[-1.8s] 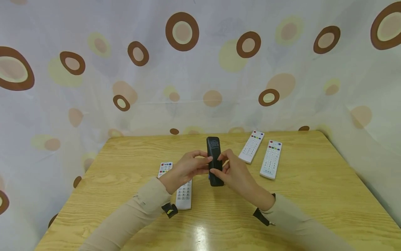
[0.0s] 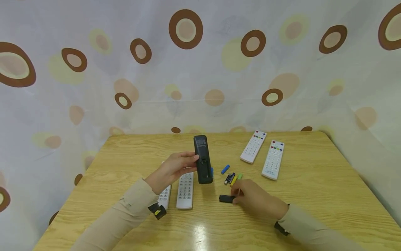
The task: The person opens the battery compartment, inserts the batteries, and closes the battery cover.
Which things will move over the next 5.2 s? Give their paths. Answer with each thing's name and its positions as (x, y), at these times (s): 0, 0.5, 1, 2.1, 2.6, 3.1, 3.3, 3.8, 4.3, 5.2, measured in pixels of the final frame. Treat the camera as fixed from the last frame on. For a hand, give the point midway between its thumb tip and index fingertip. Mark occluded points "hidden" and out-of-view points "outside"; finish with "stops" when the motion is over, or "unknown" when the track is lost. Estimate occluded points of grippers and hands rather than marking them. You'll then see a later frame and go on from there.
black remote control: (203, 160) (205, 160) (206, 161) (206, 162) (208, 162) (210, 162) stops
green battery: (239, 178) (238, 182) (239, 182) (237, 179) (232, 171) (221, 168) (217, 170) (211, 171) stops
left hand: (202, 154) (204, 155) (205, 155) (205, 156) (206, 156) (209, 156) stops
right hand: (236, 195) (242, 179) (242, 180) (239, 173) (235, 168) (228, 166) (224, 169) (219, 176) (217, 176) (220, 167)

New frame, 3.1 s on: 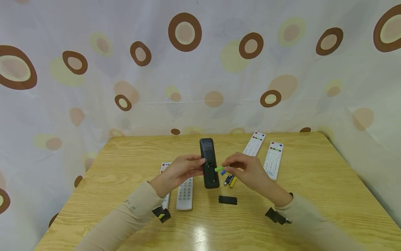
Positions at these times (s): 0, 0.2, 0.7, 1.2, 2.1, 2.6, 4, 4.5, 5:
green battery: (220, 169) (216, 170) (210, 172) (210, 174) (210, 171) (214, 172) (212, 175) stops
yellow battery: (233, 182) (233, 182) hidden hidden hidden hidden (232, 185) (232, 184) (232, 172)
right hand: (227, 166) (223, 169) (218, 177) (216, 177) (220, 167) (222, 166) (236, 182) (237, 183) (233, 172)

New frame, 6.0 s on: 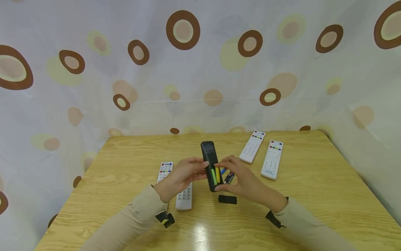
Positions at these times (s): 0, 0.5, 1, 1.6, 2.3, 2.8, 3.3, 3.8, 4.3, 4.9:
black battery cover: (227, 199) (227, 199) (227, 199) (227, 199) (227, 195) (228, 183) (227, 163) (220, 173) (219, 177) (217, 178)
right hand: (220, 175) (221, 178) (220, 178) (232, 198) (234, 194) (236, 179) (235, 164) (228, 167) (224, 166) (220, 167)

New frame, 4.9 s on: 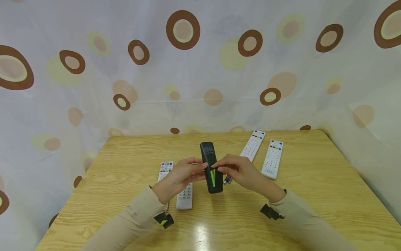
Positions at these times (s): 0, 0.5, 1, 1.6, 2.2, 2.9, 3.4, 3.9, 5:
black remote control: (211, 167) (212, 168) (212, 166) (213, 165) (212, 161) (213, 160) (206, 167) (204, 177) (205, 181)
black battery cover: (218, 177) (216, 177) (214, 175) (214, 176) (215, 169) hidden hidden hidden hidden
left hand: (211, 162) (212, 162) (212, 160) (213, 161) (213, 157) (212, 159) (205, 166) (205, 177) (209, 182)
right hand: (220, 167) (219, 168) (220, 164) (220, 167) (216, 161) (219, 157) (215, 165) (214, 176) (215, 183)

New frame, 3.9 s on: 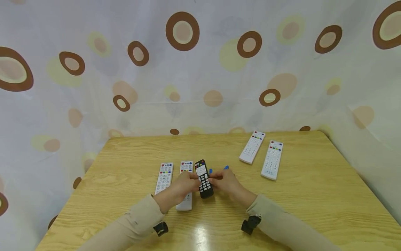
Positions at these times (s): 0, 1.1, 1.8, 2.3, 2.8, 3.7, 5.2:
blue battery: (211, 172) (211, 172) (217, 173) stops
white remote control with label on back: (252, 147) (252, 147) (252, 147) (252, 147) (251, 149) (251, 149) (232, 148)
left hand: (205, 178) (209, 183) (208, 180) (208, 177) (213, 173) (212, 175) (212, 172)
right hand: (213, 177) (215, 184) (216, 185) (228, 164) (248, 143) (249, 145) (238, 146)

